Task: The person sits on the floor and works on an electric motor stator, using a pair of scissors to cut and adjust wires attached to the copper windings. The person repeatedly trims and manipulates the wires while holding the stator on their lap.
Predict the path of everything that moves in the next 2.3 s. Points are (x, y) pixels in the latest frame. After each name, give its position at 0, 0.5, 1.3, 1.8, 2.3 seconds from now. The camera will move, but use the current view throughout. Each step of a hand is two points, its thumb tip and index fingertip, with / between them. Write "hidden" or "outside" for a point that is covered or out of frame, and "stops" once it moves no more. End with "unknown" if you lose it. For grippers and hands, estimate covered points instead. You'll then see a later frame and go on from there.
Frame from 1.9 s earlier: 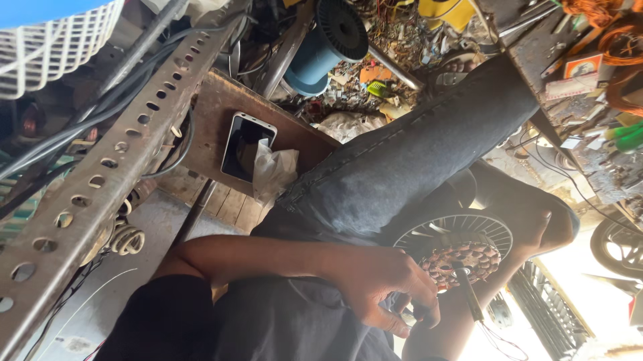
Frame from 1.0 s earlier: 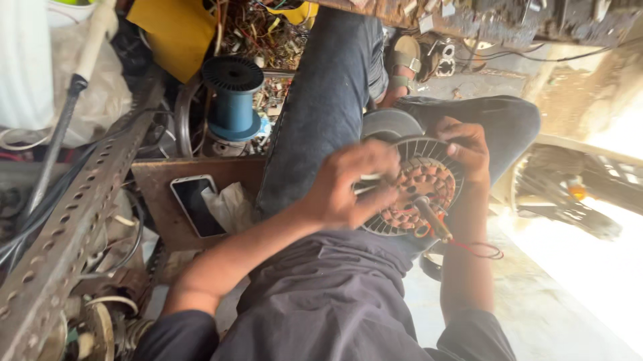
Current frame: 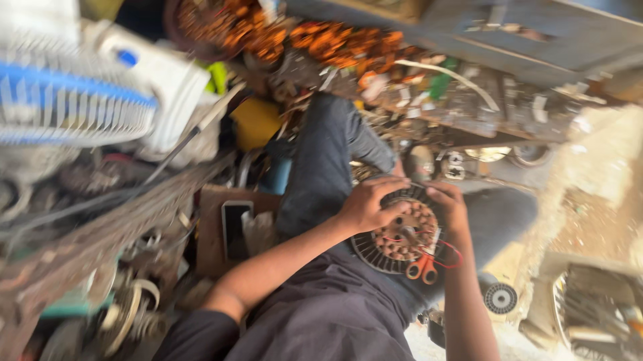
copper-wound motor stator: (405, 231) (397, 236) (405, 244) (421, 231) (441, 216)
large black plastic spool: (397, 223) (401, 230) (411, 232) (427, 216) (447, 198)
blue metal cabinet door: (532, 35) (532, 35) (541, 50) (562, 122) (586, 147)
left hand: (407, 205)/(406, 184) (403, 209)/(403, 189) (402, 215)/(400, 200) (413, 209)/(405, 193) (428, 197)/(415, 184)
right hand: (428, 188)/(423, 181) (418, 197)/(409, 186) (483, 85)/(539, 41) (597, 158)/(587, 134) (618, 171)/(597, 146)

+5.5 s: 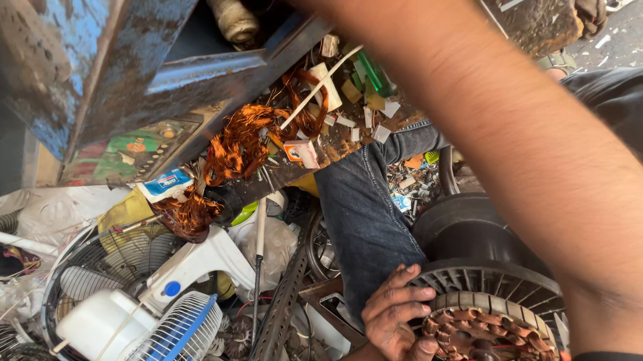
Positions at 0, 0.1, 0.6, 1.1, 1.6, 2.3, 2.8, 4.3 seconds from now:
copper-wound motor stator: (487, 336) (488, 333) (477, 327) (487, 331) (474, 331) (461, 343) outside (433, 338)
large black plastic spool: (482, 266) (483, 263) (469, 266) (486, 259) (473, 268) (456, 287) (446, 335) (444, 322)
blue metal cabinet door: hidden hidden hidden hidden hidden hidden outside (424, 50)
left hand: (427, 339)/(424, 305) (430, 340)/(426, 306) (430, 336)/(423, 305) (440, 343)/(431, 308) (443, 348)/(437, 313) (424, 356)/(415, 324) outside/(406, 340) (399, 324)/(397, 306)

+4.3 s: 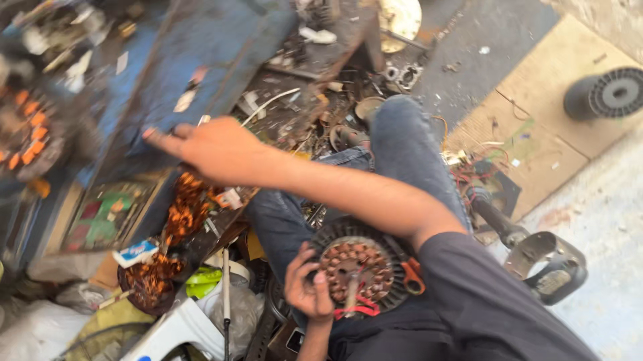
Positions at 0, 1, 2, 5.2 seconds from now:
copper-wound motor stator: (355, 271) (351, 247) (330, 255) (447, 170)
large black plastic spool: (357, 253) (353, 222) (313, 216) (398, 138)
blue metal cabinet door: (206, 75) (172, 88) (151, 176) (151, 176)
left hand: (318, 272)/(316, 262) (304, 261)/(291, 243) (282, 270)/(282, 242) unknown
right hand: (190, 163)/(145, 131) (128, 169)/(117, 161) (266, 238)/(277, 224) (392, 168)/(382, 179)

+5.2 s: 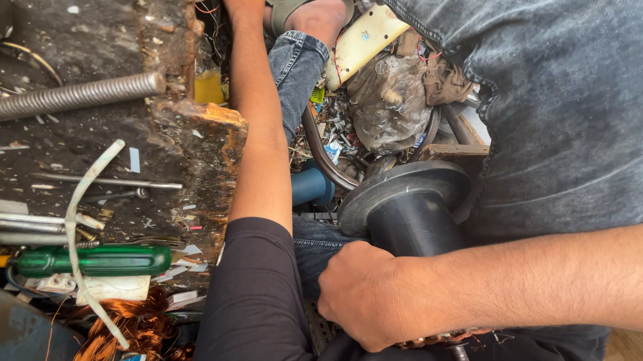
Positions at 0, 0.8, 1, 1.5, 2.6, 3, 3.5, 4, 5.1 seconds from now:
copper-wound motor stator: (447, 339) (413, 315) (384, 324) outside outside outside outside outside (399, 359)
large black plastic spool: (414, 226) (388, 273) (356, 327) outside stops
right hand: (371, 330)/(354, 317) (321, 300)/(332, 278) (306, 297)/(314, 272) (276, 328)/(281, 310) outside outside outside outside outside

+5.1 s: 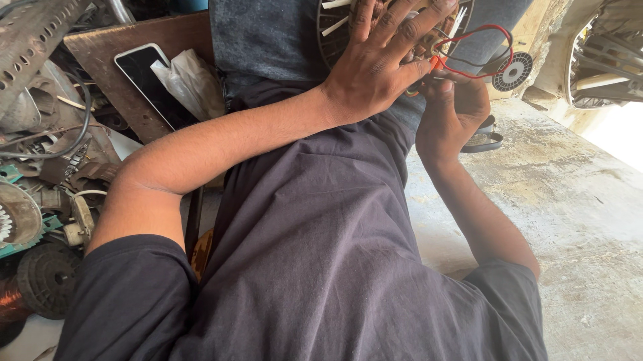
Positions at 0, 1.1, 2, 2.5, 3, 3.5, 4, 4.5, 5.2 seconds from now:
copper-wound motor stator: (407, 25) (409, 29) (404, 32) (404, 34) (404, 34) (405, 33) (405, 32) (408, 35) (411, 38)
left hand: (421, 71)/(424, 64) (408, 67)/(402, 69) (411, 67)/(405, 67) (408, 65)/(404, 60) (408, 67)/(403, 65) (404, 64)/(401, 60) (401, 63)/(401, 62) (408, 74)/(414, 61) (403, 72)/(409, 68)
right hand: (446, 81)/(444, 69) (442, 77)/(441, 68) (438, 74)/(438, 67) (431, 72)/(430, 67) (424, 72)/(425, 67) (421, 69)/(423, 63) (435, 69)/(439, 62) (428, 72)/(433, 60) (425, 74)/(431, 62)

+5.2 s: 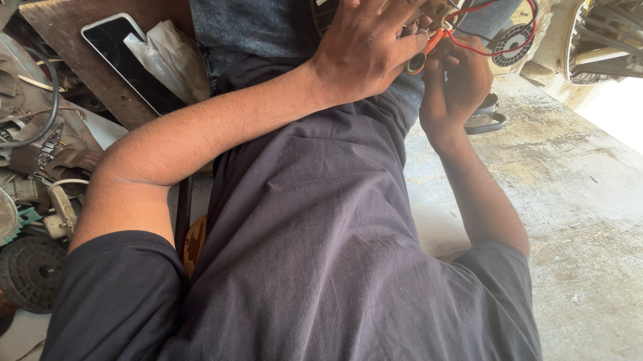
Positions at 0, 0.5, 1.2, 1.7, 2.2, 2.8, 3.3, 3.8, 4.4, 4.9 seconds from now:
copper-wound motor stator: (415, 12) (417, 12) (415, 6) (432, 3) (429, 15) outside outside outside outside outside
large black plastic spool: (382, 10) (382, 10) (382, 10) (382, 10) (382, 10) outside outside outside outside outside
left hand: (406, 51)/(412, 47) (410, 50)/(408, 47) (418, 53)/(421, 33) (459, 33)/outside outside outside outside outside (369, 3)/outside outside
right hand: (431, 54)/(437, 40) (431, 55)/(438, 43) (442, 56)/(455, 41) (501, 63)/(512, 50) outside outside outside outside outside outside

